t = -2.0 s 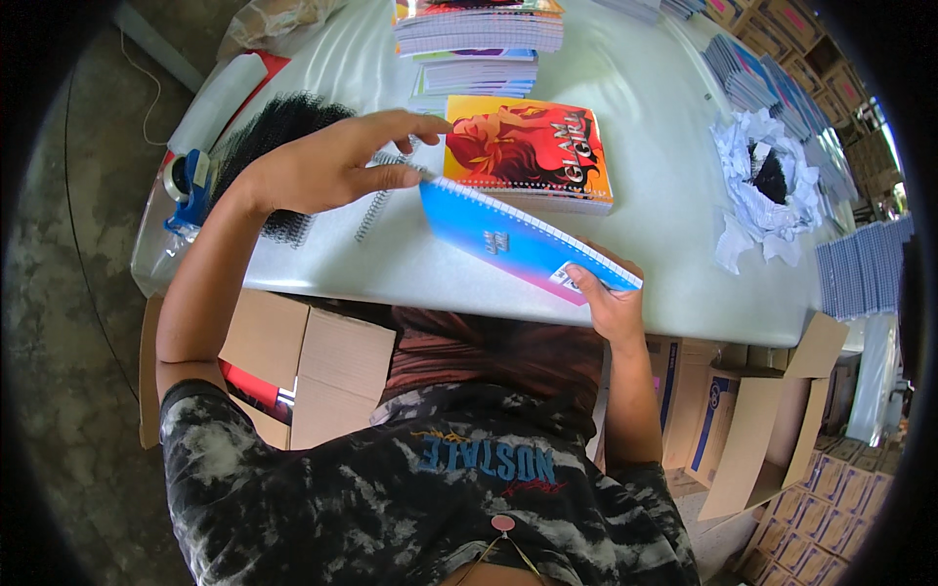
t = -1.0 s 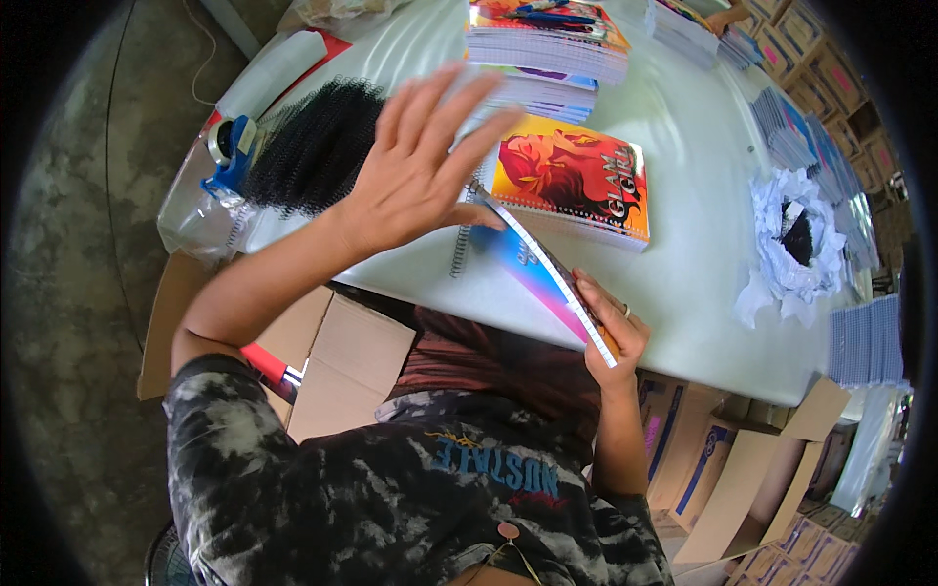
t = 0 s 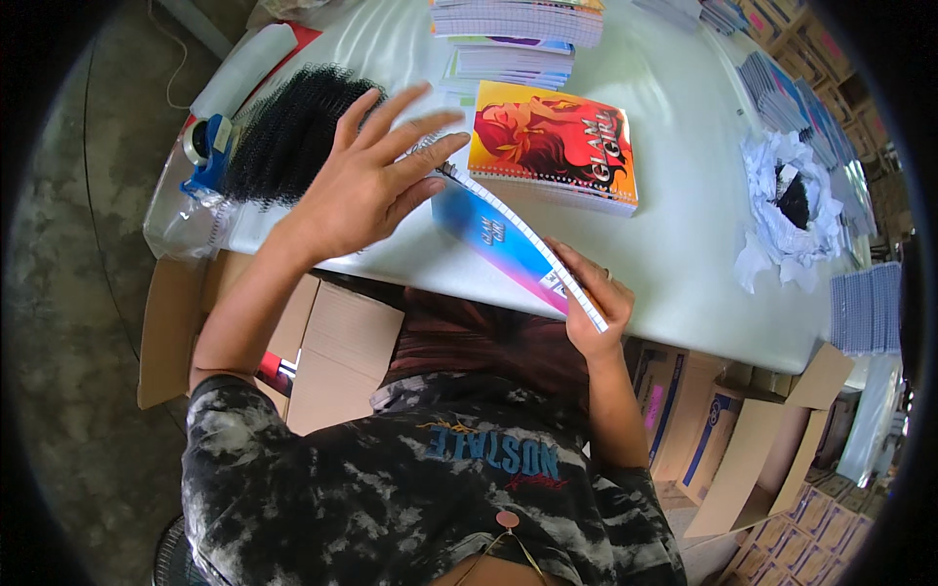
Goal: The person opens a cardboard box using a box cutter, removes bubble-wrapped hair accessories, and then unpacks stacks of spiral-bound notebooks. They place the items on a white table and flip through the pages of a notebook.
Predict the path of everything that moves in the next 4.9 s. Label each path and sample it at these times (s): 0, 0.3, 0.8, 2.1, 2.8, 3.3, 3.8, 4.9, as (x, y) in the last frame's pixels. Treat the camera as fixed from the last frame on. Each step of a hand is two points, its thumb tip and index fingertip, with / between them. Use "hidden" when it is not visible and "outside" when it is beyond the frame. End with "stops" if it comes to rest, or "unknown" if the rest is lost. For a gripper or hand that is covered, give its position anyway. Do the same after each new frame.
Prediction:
Glam Girl notebook with blue back cover: (513, 246) (510, 243) (512, 240) (493, 263) (512, 246) (499, 252) (510, 241) (513, 235)
black spiral binding coil: (418, 149) (401, 149) (392, 123) (363, 168) (349, 156) (363, 155) (415, 155) (431, 156)
left hand: (437, 178)/(456, 137) (437, 188)/(445, 165) (434, 178)/(447, 159) (450, 276)/(396, 156) (463, 184)/(433, 151) (462, 319)/(468, 243) (438, 174)/(461, 128) (435, 179)/(449, 155)
right hand: (559, 276)/(559, 247) (565, 271)/(567, 240) (562, 270)/(560, 240) (526, 296)/(531, 267) (542, 265)/(543, 233) (548, 280)/(544, 250) (556, 266)/(559, 237) (555, 273)/(555, 238)

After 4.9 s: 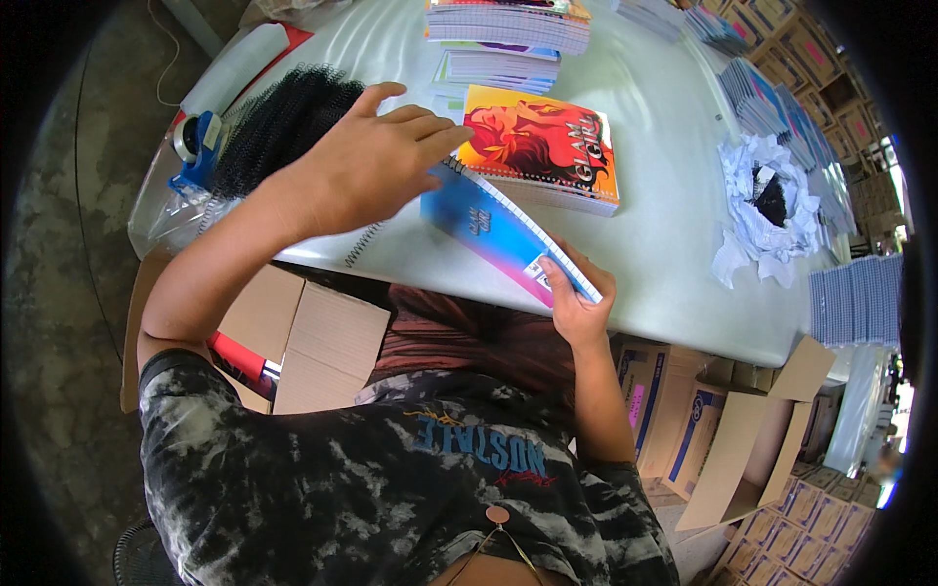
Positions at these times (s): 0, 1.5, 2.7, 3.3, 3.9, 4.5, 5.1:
Glam Girl notebook with blue back cover: (501, 231) (492, 257) (454, 220) (397, 213) (404, 193) (431, 238) (482, 177)
black spiral binding coil: (425, 152) (401, 156) (406, 168) (350, 165) (362, 140) (410, 139) (491, 144)
left hand: (428, 175)/(443, 152) (470, 309)/(457, 190) (498, 341)/(483, 233) (486, 303)/(436, 178) (457, 241)/(447, 200) (461, 331)/(462, 226) (526, 329)/(479, 174)
right hand: (541, 268)/(542, 233) (530, 272)/(521, 244) (504, 268)/(499, 222) (457, 255)/(450, 205) (437, 235)/(438, 233) (441, 256)/(431, 204) (453, 297)/(496, 165)

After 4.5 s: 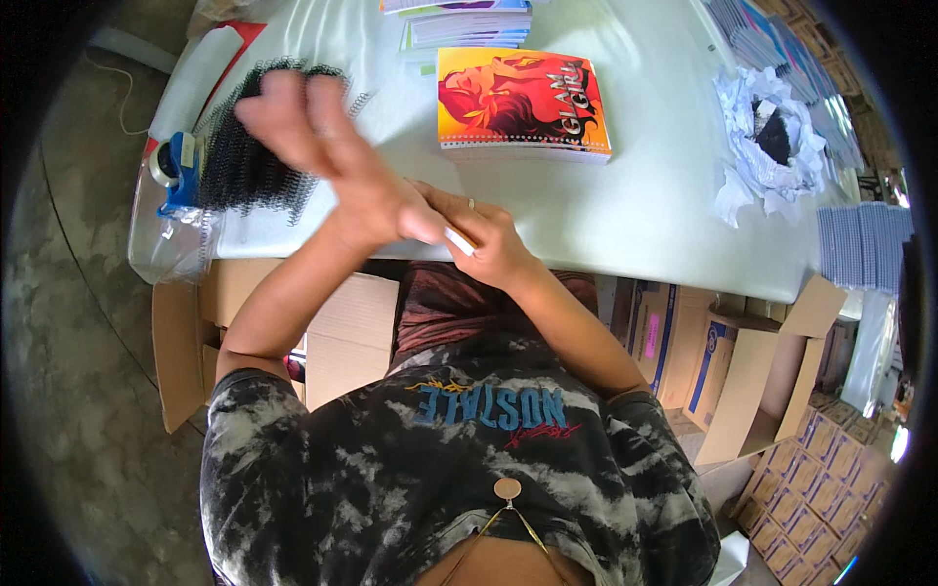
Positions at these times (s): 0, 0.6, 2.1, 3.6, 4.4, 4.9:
Glam Girl notebook with blue back cover: (425, 217) (452, 167) (599, 269) (666, 176) stops
black spiral binding coil: (383, 135) (450, 136) (611, 240) (683, 143) stops
Glam Girl notebook with blue back cover: (520, 98) (520, 98) (520, 98) (523, 155) (505, 208) (529, 183)
left hand: (467, 301)/(451, 209) (522, 310)/(454, 172) (567, 232)/(570, 218) (479, 197)/(488, 164) (401, 158)/(400, 137) (424, 154)/(427, 171)
right hand: (437, 233)/(418, 188) (448, 293)/(469, 163) (593, 247)/(604, 232) (559, 454)/(586, 411) (566, 229)/(558, 206) (585, 211)/(585, 182)

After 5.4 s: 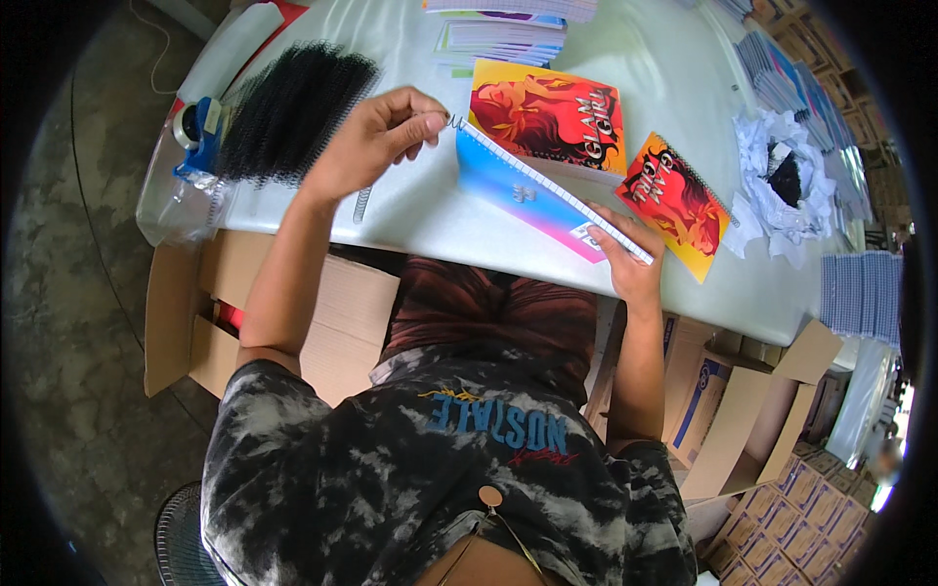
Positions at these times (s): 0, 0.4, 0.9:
black spiral binding coil: (378, 164) (425, 125) (446, 133)
left hand: (439, 121)/(440, 130) (448, 122)/(460, 100) (468, 147)/(478, 68)
right hand: (593, 231)/(589, 204) (585, 232)/(583, 205) (572, 242)/(570, 210)

